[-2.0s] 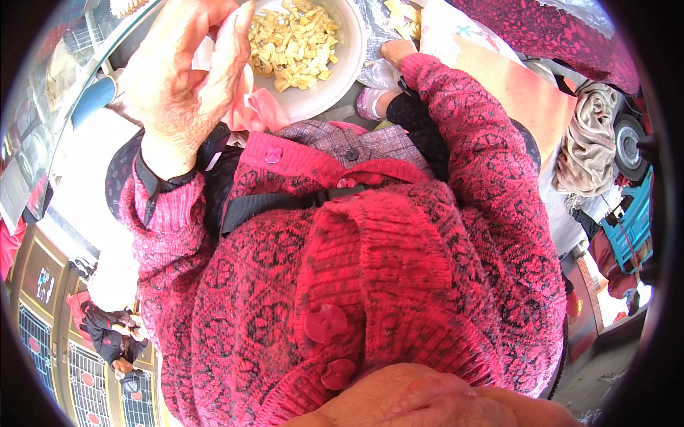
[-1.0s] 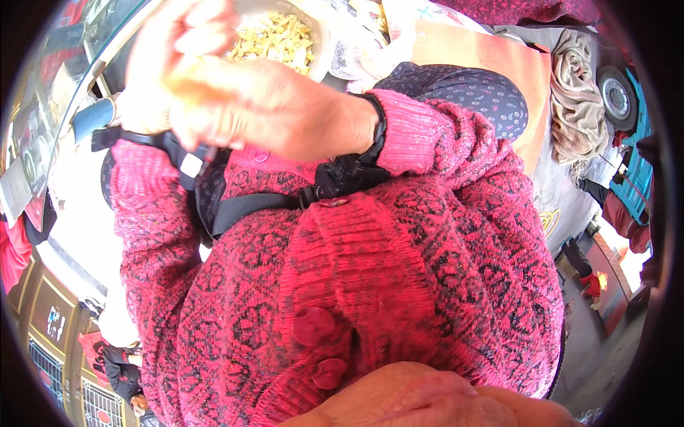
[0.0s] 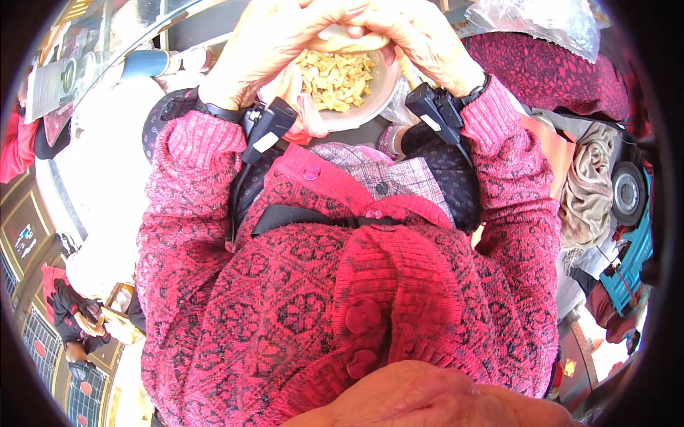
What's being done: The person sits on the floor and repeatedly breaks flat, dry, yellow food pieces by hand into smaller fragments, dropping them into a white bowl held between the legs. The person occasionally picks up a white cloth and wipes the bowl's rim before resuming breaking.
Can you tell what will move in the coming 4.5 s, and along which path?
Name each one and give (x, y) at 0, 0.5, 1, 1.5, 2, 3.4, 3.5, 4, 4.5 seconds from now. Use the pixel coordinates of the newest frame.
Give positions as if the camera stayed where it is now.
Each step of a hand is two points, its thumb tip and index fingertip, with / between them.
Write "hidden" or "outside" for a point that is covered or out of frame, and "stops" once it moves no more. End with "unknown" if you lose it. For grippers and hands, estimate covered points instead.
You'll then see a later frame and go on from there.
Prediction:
long yellow tofu skin strip: (340, 38) (385, 31) (384, 61) (379, 33) (384, 32) outside (310, 44) (353, 34) (347, 18)
left hand: (354, 1)/outside (379, 16)/outside outside/(403, 18) outside (344, 12)/(353, 15) outside (324, 29)/(321, 30) (315, 5)/(328, 7) outside
right hand: (364, 19)/(344, 11) (379, 3)/outside outside/(400, 12) (400, 42)/(394, 44) (373, 51)/(364, 55) outside (321, 68)/(317, 51) (374, 1)/outside outside/(354, 8)

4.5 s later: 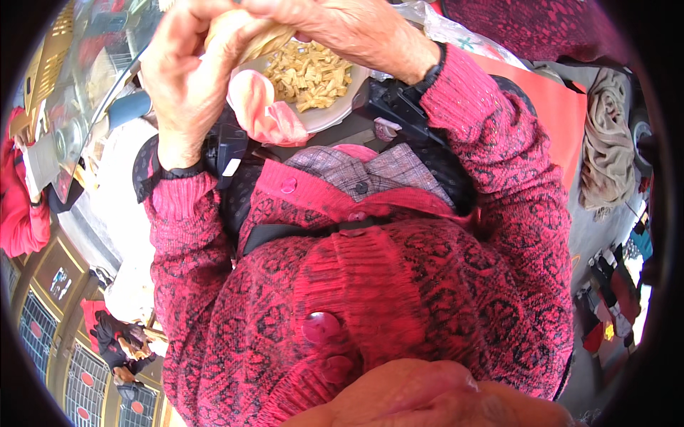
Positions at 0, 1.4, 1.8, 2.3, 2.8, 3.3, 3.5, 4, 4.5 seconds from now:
long yellow tofu skin strip: (251, 34) (260, 28) outside outside (329, 47) (292, 8) (305, 26) (310, 8) (301, 23)
left hand: (244, 6)/outside (250, 13)/(251, 16) outside (174, 8)/(177, 30) (317, 42)/(336, 55) (278, 5)/(267, 4) (285, 15)/(272, 10) (309, 11)/outside outside
right hand: (256, 7)/(260, 18) (285, 30)/(280, 34) outside outside (235, 216)/(239, 196) outside (285, 12)/(285, 12) (314, 5)/(303, 15) outside

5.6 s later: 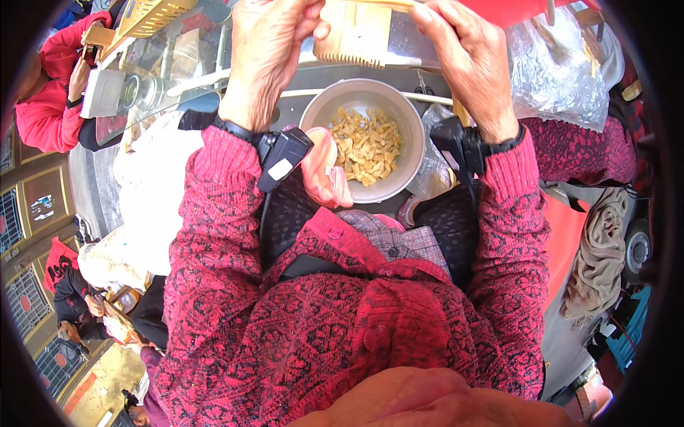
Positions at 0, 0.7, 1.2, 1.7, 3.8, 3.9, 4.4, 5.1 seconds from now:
long yellow tofu skin strip: (379, 3) (395, 159) (387, 126) (390, 128) (439, 167) (442, 160) (393, 113) (369, 66)
left hand: outside/(314, 1) (371, 119)/(372, 129) (365, 94)/(376, 90) (379, 103)/(378, 100) (382, 74)/(417, 101) (357, 66)/(387, 83) (369, 82)/(369, 94) (301, 32)/(307, 34)
right hand: (417, 16)/(420, 34) (316, 213)/(322, 202) (425, 91)/(402, 94) (396, 114)/(384, 104) (429, 103)/(412, 107) (433, 105)/(428, 119) (409, 115)/(409, 118) (405, 87)/(410, 97)

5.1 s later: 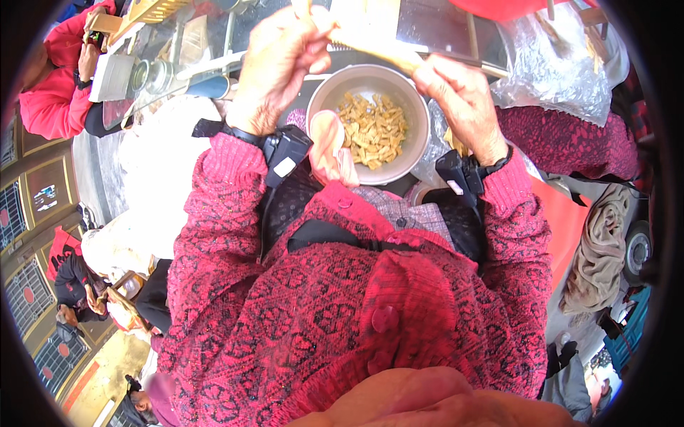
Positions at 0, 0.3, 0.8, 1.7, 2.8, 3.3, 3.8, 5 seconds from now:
long yellow tofu skin strip: (379, 48) outside (451, 121) (457, 141) (446, 142) (447, 67) (439, 63) (435, 64)
pink cloth: (330, 149) (330, 149) (330, 149) (319, 138) (230, 153) (190, 172) (174, 175) (198, 194)
left hand: (315, 15)/(320, 17) outside (365, 100)/(354, 78) (346, 157)/(343, 142) (158, 179)/(158, 147) (123, 259)/(110, 228) (116, 226)/(105, 193) (224, 272)/(221, 268)
right hand: (413, 69)/(418, 79) outside/(432, 13) (462, 67)/(457, 80) (464, 81)/(460, 101) (447, 82)/(448, 99) (448, 78)/(441, 78) (444, 81)/(439, 80) (442, 81)/(436, 76)

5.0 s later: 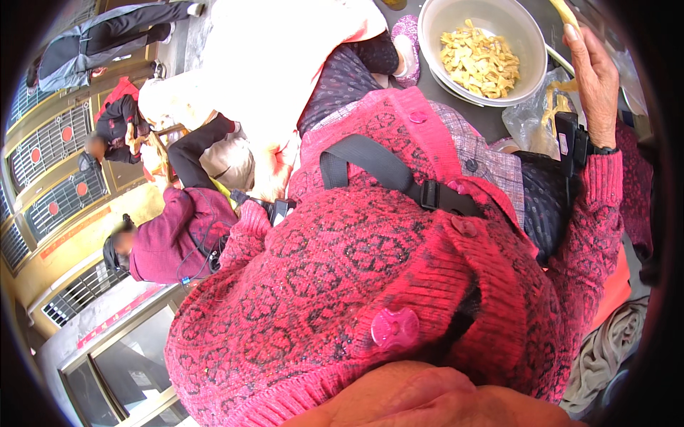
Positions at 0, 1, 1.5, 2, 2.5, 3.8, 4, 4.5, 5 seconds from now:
long yellow tofu skin strip: (565, 15) (580, 41) (590, 62) (574, 85) hidden (541, 7) (548, 28) (548, 27) (530, 16)
pink cloth: (280, 53) outside stops
white plastic bowl: (482, 47) (468, 47) (469, 56) (468, 48) (477, 49) (497, 47) stops
left hand: (273, 135)/(271, 131) (418, 30)/(408, 21) (416, 34)/(418, 31) (423, 53)/(427, 56) (442, 62)/(439, 90) outside (532, 5)/outside (546, 2)/outside outside/(564, 6)
right hand: (569, 30)/(564, 29) (579, 54)/(579, 66) (583, 61)/(581, 77) (586, 61)/(579, 69) (566, 54)/(551, 48) outside (554, 4)/outside (560, 23)/(548, 20) (548, 12)/(553, 3)

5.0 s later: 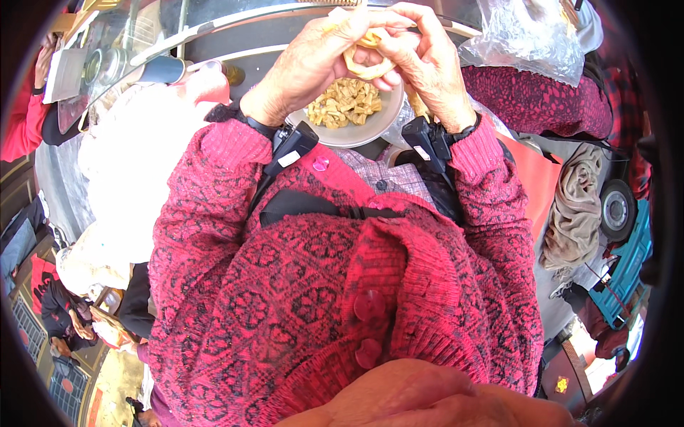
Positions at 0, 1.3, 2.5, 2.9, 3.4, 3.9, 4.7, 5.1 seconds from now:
long yellow tofu skin strip: (368, 56) outside (355, 51) (356, 67) (353, 51) (377, 42) (334, 40) outside
left hand: (363, 19)/(400, 23) outside (352, 31)/(347, 24) (349, 40)/(342, 26) (364, 49)/(375, 19) outside/(347, 2) (314, 18)/(316, 19) outside
right hand: (384, 38)/(386, 19) outside (383, 20)/(360, 15) (366, 36)/(356, 53) (375, 45)/(355, 48) (418, 48)/(416, 54) (354, 60)/(353, 75) outside

